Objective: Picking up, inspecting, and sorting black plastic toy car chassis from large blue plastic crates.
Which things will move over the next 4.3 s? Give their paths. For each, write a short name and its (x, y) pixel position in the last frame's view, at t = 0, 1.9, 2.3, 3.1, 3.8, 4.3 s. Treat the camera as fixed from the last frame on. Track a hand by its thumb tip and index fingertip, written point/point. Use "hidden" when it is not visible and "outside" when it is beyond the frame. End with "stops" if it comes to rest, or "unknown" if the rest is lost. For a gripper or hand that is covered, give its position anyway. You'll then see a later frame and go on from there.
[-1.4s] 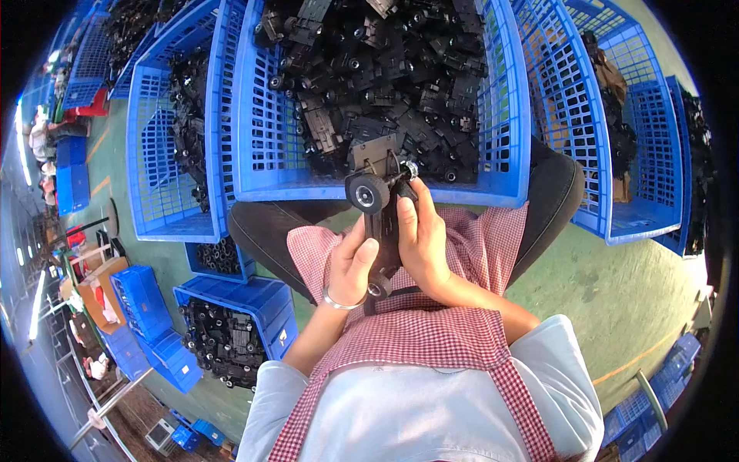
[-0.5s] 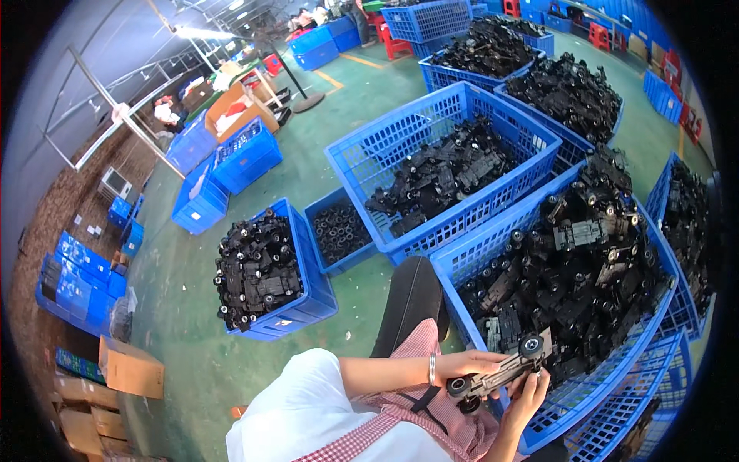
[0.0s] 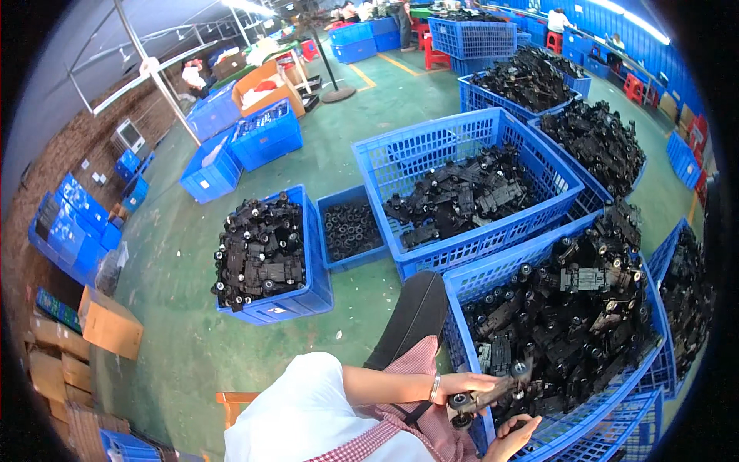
black toy car chassis: (491, 393) (460, 386) (461, 373) hidden hidden hidden
black toy car chassis: hidden hidden hidden hidden (577, 270) (562, 300)
left hand: (492, 386)/(506, 382) (458, 380)/(472, 385) (452, 368)/(471, 369) (506, 268)/(508, 262) (551, 291)/(565, 263) (547, 329)/(554, 308)
right hand: (543, 414)/(522, 416) (415, 415)/(427, 419) (526, 389)/(525, 385) (471, 412)/(483, 413) (456, 408)/(468, 409) (457, 408)/(471, 408)

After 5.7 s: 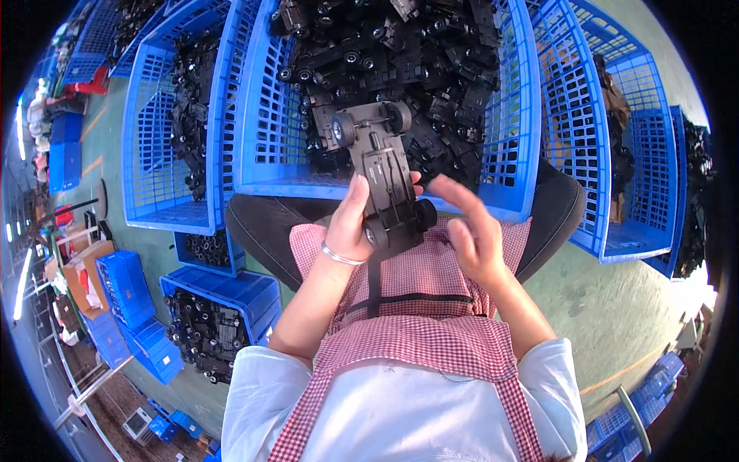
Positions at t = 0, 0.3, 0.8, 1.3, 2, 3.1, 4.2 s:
black toy car chassis: (383, 179) (399, 195) (389, 191) (397, 210) (378, 198) (501, 161) hidden
left hand: (359, 174)/(395, 161) (379, 195)/(409, 177) (373, 189)/(400, 176) (373, 204)/(411, 201) (331, 184)/(398, 181) (394, 180)/(401, 164) (403, 190)/(405, 171)
right hand: (454, 216)/(452, 185) (464, 176)/(463, 142) (483, 158)/(473, 140) (489, 170)/(473, 159) (442, 231)/(429, 215) (523, 187)/(515, 182) (474, 77)/(481, 84)

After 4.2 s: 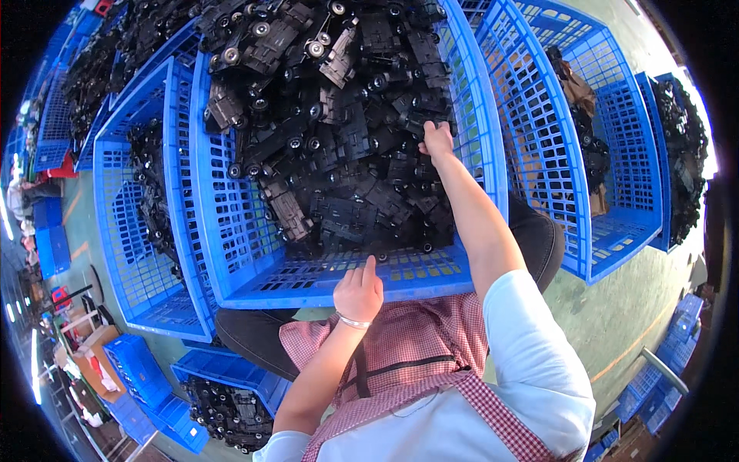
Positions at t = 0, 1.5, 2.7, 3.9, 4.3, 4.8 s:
black toy car chassis: (413, 122) (375, 302) (493, 246) hidden hidden hidden
black toy car chassis: hidden hidden hidden (387, 184) (391, 288) (374, 308)
left hand: (373, 275)/(371, 256) (339, 314)/(388, 290) (386, 278)/(398, 256) (366, 257)/(352, 238) (357, 279)/(406, 262) (336, 302)/(389, 278)
right hand: (426, 121)/(435, 124) (421, 299)/(414, 269) (503, 265)/(494, 250) (396, 179)/(405, 158) (421, 252)/(422, 220) (459, 314)/(444, 299)

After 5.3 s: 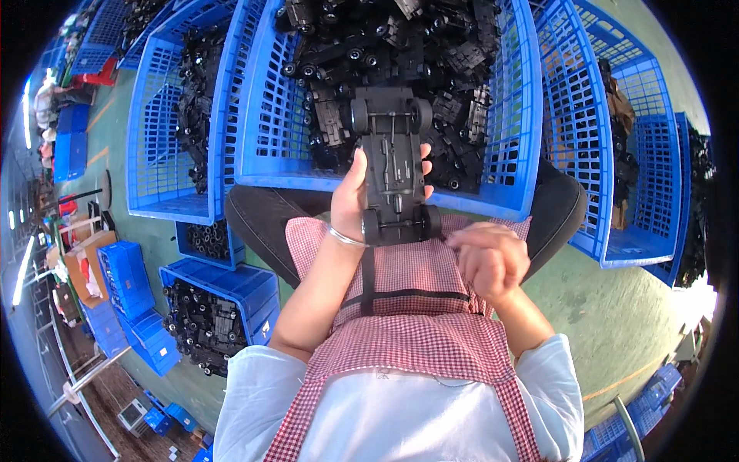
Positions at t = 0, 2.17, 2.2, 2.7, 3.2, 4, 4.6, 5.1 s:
black toy car chassis: (393, 165) (380, 162) (377, 163) (395, 186) (391, 188) hidden hidden hidden
black toy car chassis: (463, 58) (463, 58) (463, 58) (463, 58) (463, 58) (463, 58) (467, 62) (428, 127)
left hand: (357, 146)/(412, 140) (348, 156)/(398, 144) (346, 157)/(395, 144) (358, 182)/(415, 175) (360, 182)/(410, 180) (373, 162)/(375, 145) (382, 174)/(386, 156) (380, 136)/(400, 135)
right hand: (473, 248)/(462, 225) (424, 239)/(415, 221) (430, 229)/(418, 210) (457, 171)/(460, 136) (455, 180)/(455, 152) (495, 135)/(490, 126) (451, 85)/(468, 73) (455, 160)/(443, 150)

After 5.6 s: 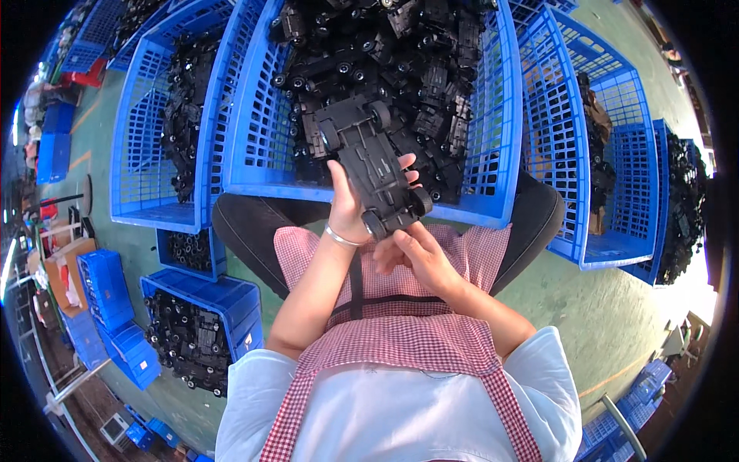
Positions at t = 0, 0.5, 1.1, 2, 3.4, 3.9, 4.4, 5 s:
black toy car chassis: (372, 165) (373, 178) (385, 207) (508, 175) hidden hidden hidden hidden
black toy car chassis: hidden hidden hidden hidden (428, 97) (384, 170) (383, 166) (390, 170)
left hand: (331, 159)/(396, 147) (334, 163)/(400, 170) (344, 187)/(408, 196) (387, 181)/(403, 183) (382, 179)/(379, 163) (356, 153)/(403, 158) (355, 149)/(403, 156) (365, 152)/(408, 165)
right hand: (401, 230)/(385, 230) (437, 244)/(428, 220) (450, 204)/(450, 170) (518, 197)/(504, 188) (422, 105)/(423, 113) (408, 193)/(413, 175) (424, 209)/(415, 190) (430, 149)/(427, 129)

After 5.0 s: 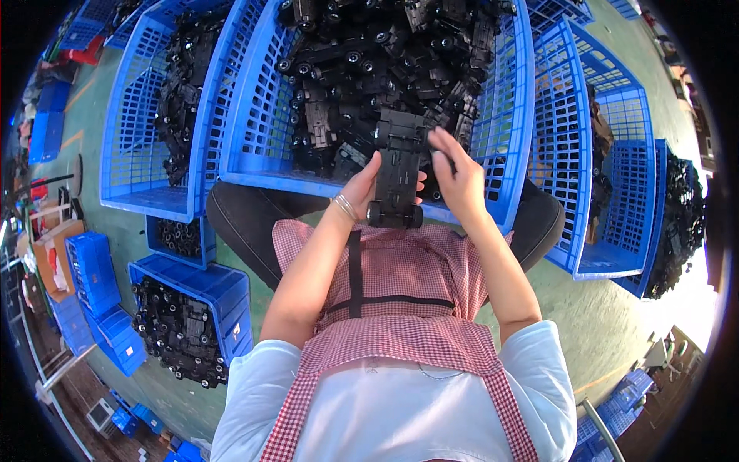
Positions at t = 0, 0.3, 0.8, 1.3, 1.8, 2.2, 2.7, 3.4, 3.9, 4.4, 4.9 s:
black toy car chassis: (398, 169) (404, 171) (401, 167) (397, 163) (606, 169) hidden hidden hidden hidden hidden hidden
black toy car chassis: hidden hidden hidden hidden hidden (474, 112) (462, 125) (460, 134) (429, 147) (395, 153) (398, 153)
left hand: (375, 148)/(418, 165) (379, 150)/(421, 171) (372, 143)/(420, 159) (373, 143)/(416, 153) (375, 148)/(406, 144) (382, 150)/(408, 148) (389, 163)/(410, 159) (396, 164)/(413, 162) (399, 156)/(422, 154) (377, 142)/(411, 142) (378, 141)/(412, 143)
right hand: (444, 152)/(442, 131) (439, 162)/(447, 134) (451, 211)/(441, 202) (424, 198)/(433, 177) (603, 204)/(594, 187) (453, 139)/(459, 130) (447, 148)/(449, 147) (454, 158)/(455, 154) (451, 161)/(450, 151) (430, 202)/(426, 185) (434, 192)/(435, 170)

